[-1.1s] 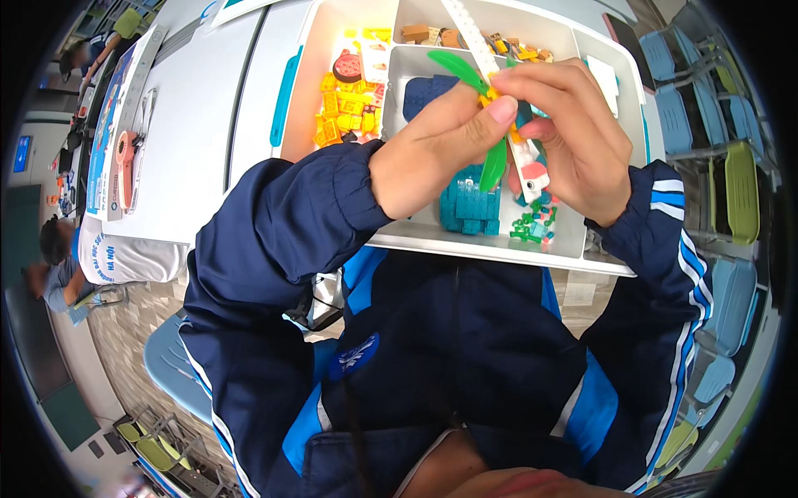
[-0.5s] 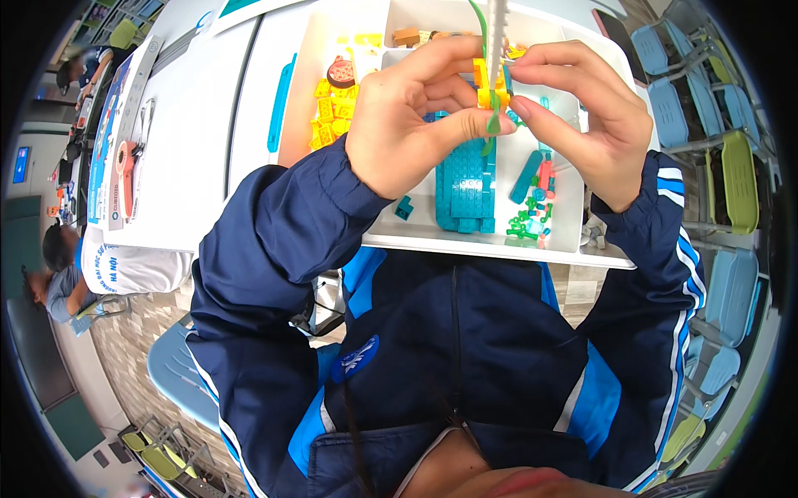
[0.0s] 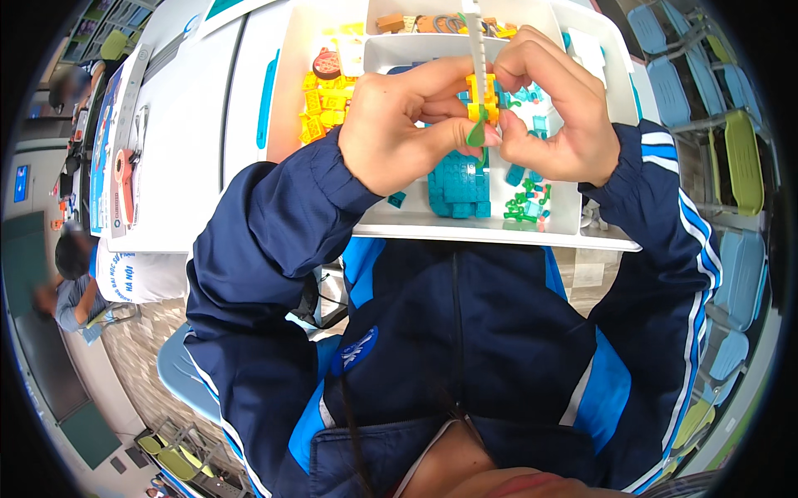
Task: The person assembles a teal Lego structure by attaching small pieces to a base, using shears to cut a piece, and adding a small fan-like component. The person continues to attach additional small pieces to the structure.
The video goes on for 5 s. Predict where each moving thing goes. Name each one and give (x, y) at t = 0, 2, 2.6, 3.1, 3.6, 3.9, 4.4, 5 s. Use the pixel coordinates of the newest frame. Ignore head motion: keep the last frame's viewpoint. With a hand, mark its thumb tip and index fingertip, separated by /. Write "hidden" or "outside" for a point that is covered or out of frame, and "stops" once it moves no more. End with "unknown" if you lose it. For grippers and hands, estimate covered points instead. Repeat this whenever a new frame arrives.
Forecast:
propeller assembly with green blades, yellow hub and white strip: (483, 100) (532, 124) (510, 179) stops
large teal Lego base: (459, 181) (459, 181) (459, 181) (459, 181) (459, 181) (472, 152) (466, 104) (463, 88)
small teal angular brick: (397, 199) (397, 199) (407, 192) (415, 187) (422, 161) (426, 146) (403, 110) (394, 95)
small teal tile: (501, 95) (581, 44) (593, 65) (539, 84) (550, 107) (556, 122) (567, 152) (572, 142)
small teal tile: hidden hidden hidden (544, 69) (559, 95) (568, 113) (583, 148) (583, 135)
left hand: (478, 129)/(490, 71) (521, 126)/(522, 128) (421, 186)/(415, 164) (404, 193)/(417, 180) (434, 165)/(430, 156) (453, 162)/(428, 149) (436, 113)/(416, 108) (433, 97)/(428, 86)
right hand: (514, 119)/(511, 87) (584, 43)/(577, 33) (589, 84)/(598, 83) (554, 87)/(527, 71) (545, 127)/(533, 128) (529, 144)/(506, 111) (526, 210)/(532, 132) (527, 178)/(523, 129)

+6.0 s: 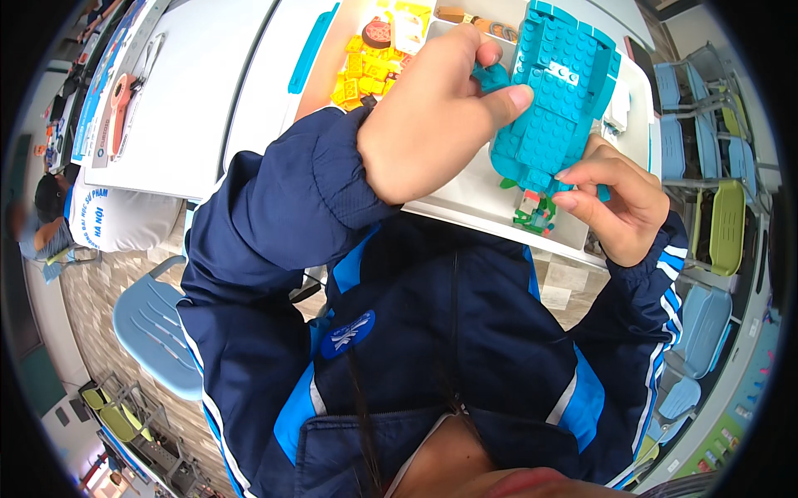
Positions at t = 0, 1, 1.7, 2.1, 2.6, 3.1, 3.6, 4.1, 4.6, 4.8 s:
large teal Lego base: (556, 97) (578, 100) (621, 113) (617, 115) (603, 114) (593, 112) (587, 113) (544, 119) (535, 119) (533, 124)
small teal angular brick: (491, 78) (508, 81) (548, 140) (550, 151) (550, 148) hidden hidden hidden hidden hidden
small teal tile: (603, 193) hidden hidden hidden hidden hidden hidden (592, 139) (599, 143) (563, 138)
small teal tile: hidden hidden hidden hidden hidden hidden hidden (588, 132) (615, 133) (588, 154)
left hand: (527, 97)/(499, 80) (548, 104)/(521, 83) (530, 156)/(553, 110) (529, 157)/(557, 138) (531, 146)/(536, 113) (531, 145)/(530, 117) (529, 130)/(532, 119) (524, 144)/(529, 82) (513, 151)/(517, 91) (511, 156)/(514, 102)
right hand: (558, 200)/(564, 177) (617, 156)/(564, 92) (631, 118)/(591, 82) (629, 121)/(591, 83) (620, 116)/(581, 84) (609, 114)/(569, 88) (612, 106)/(558, 95) (603, 126)/(568, 91) (606, 149)/(597, 114) (586, 164)/(584, 133)

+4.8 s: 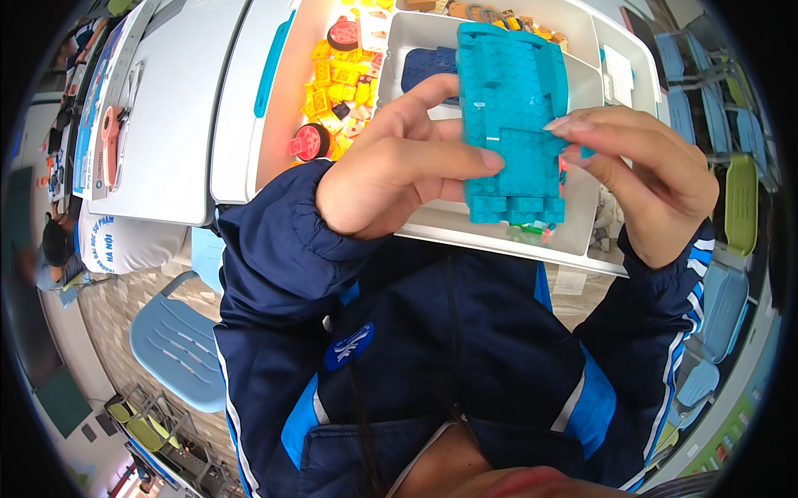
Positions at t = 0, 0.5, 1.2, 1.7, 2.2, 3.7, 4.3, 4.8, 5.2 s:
large teal Lego base: (512, 124) (506, 118) (500, 113) (499, 116) (479, 87) (505, 111) (500, 105) (510, 115) (512, 123)
small teal tile: (554, 134) (511, 149) hidden hidden hidden hidden hidden hidden hidden
small teal tile: (585, 152) (584, 130) (583, 102) (594, 80) (604, 61) (541, 150) (529, 161) hidden hidden
left hand: (491, 162)/(497, 94) (495, 152)/(492, 94) (504, 138)/(486, 84) (508, 153)/(488, 82) (470, 90)/(461, 53) (517, 154)/(492, 77) (517, 173)/(493, 65) (519, 190)/(488, 62) (507, 195)/(485, 71)
right hand: (584, 162)/(578, 128) (553, 172)/(535, 154) (577, 119)/(554, 96) (531, 138)/(505, 118) (604, 73)/(583, 43) (559, 166)/(556, 138) (555, 173)/(549, 150) (543, 170)/(518, 97) (535, 184)/(509, 119)

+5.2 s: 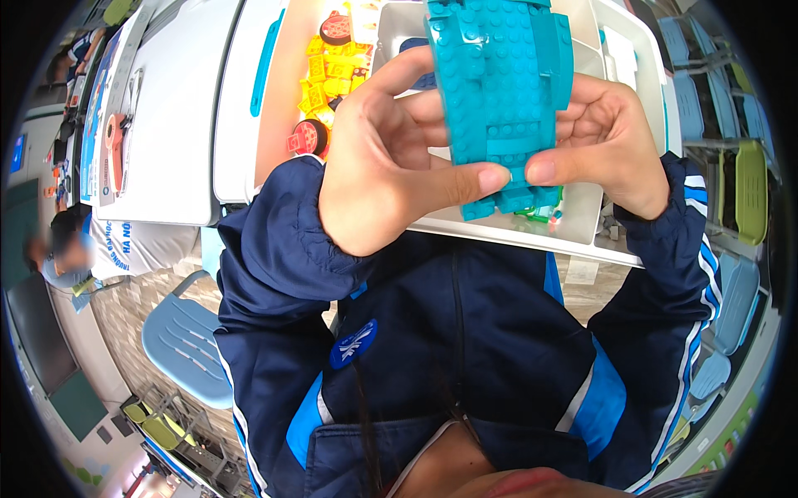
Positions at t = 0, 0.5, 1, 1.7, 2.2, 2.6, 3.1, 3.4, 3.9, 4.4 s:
propeller assembly with green blades, yellow hub and white strip: (531, 164) (531, 164) (531, 164) (531, 164) (531, 164) (531, 164) (583, 139) (570, 129) (574, 136) (596, 125)
large teal Lego base: (501, 106) (487, 82) (486, 79) (452, 175) (450, 195) (446, 181) stops
long curved teal piece: hidden hidden hidden hidden hidden (527, 168) (533, 155) (536, 148) (541, 133) (508, 103)
left hand: (501, 182)/(472, 55) (478, 111)/(469, 53) (480, 106)/(463, 36) (224, 197)/(256, 125) (415, 175)/(431, 128) (465, 151)/(449, 137) (529, 168)/(532, 158) (512, 163)/(520, 163) (515, 142)/(527, 130) (457, 104)/(472, 90)
right hand: (531, 169)/(500, 103) (538, 98)/(498, 91) (545, 77)/(506, 40) (481, 158)/(445, 132) (469, 163)/(451, 143) (526, 154)/(508, 145) (596, 135)/(579, 139) (592, 144)/(573, 134) (599, 155)/(585, 142) (614, 142)/(604, 132)

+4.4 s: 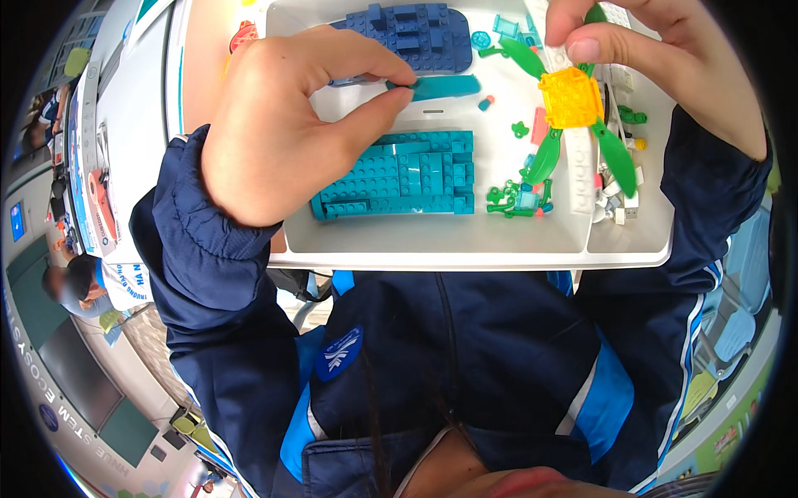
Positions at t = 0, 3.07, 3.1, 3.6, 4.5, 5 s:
propeller assembly with green blades, yellow hub and white strip: (571, 98) (510, 62) (510, 64) (474, 53) (458, 105) (458, 105)
long curved teal piece: (445, 87) (411, 93) stops
tiny pink and teal stud: (486, 103) hidden hidden (464, 134) (403, 168) (403, 168)
left hand: (384, 102)/(399, 80) (542, 174)/(544, 168) (546, 172)/(542, 167) (455, 155)/(469, 119) (301, 205)/(299, 179) (343, 228)/(332, 185)
right hand: (603, 112)/(588, 98) (565, 42)/(560, 26) (563, 40)/(560, 24) (492, 6)/outside (464, 170)/(424, 153) (459, 179)/(419, 172)

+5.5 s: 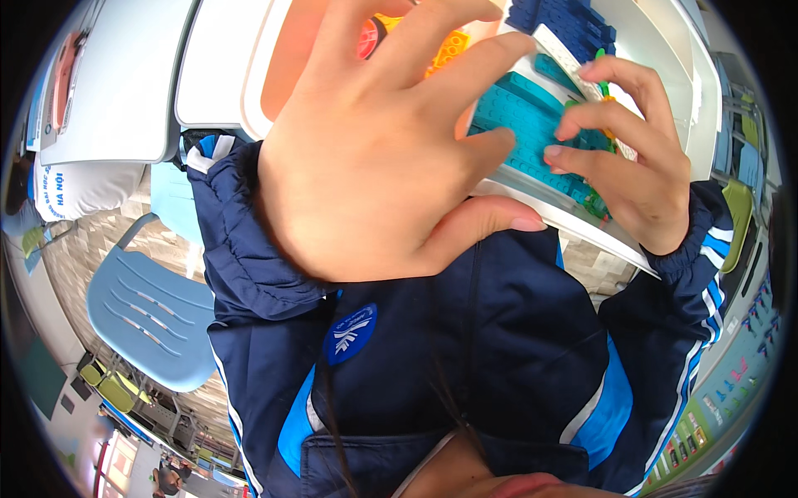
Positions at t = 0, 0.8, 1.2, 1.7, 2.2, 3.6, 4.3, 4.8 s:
tiny pink and teal stud: hidden hidden hidden (645, 169) (545, 117) stops
left hand: (508, 190)/(495, 116) (513, 208)/(486, 133) stops
right hand: (577, 170)/(566, 152) (620, 213)/(618, 198) (632, 192)/(629, 179) (664, 192)/(665, 170) (576, 151)/(559, 114) (641, 178)/(643, 169) (658, 187)/(658, 160) (571, 164)/(565, 137)

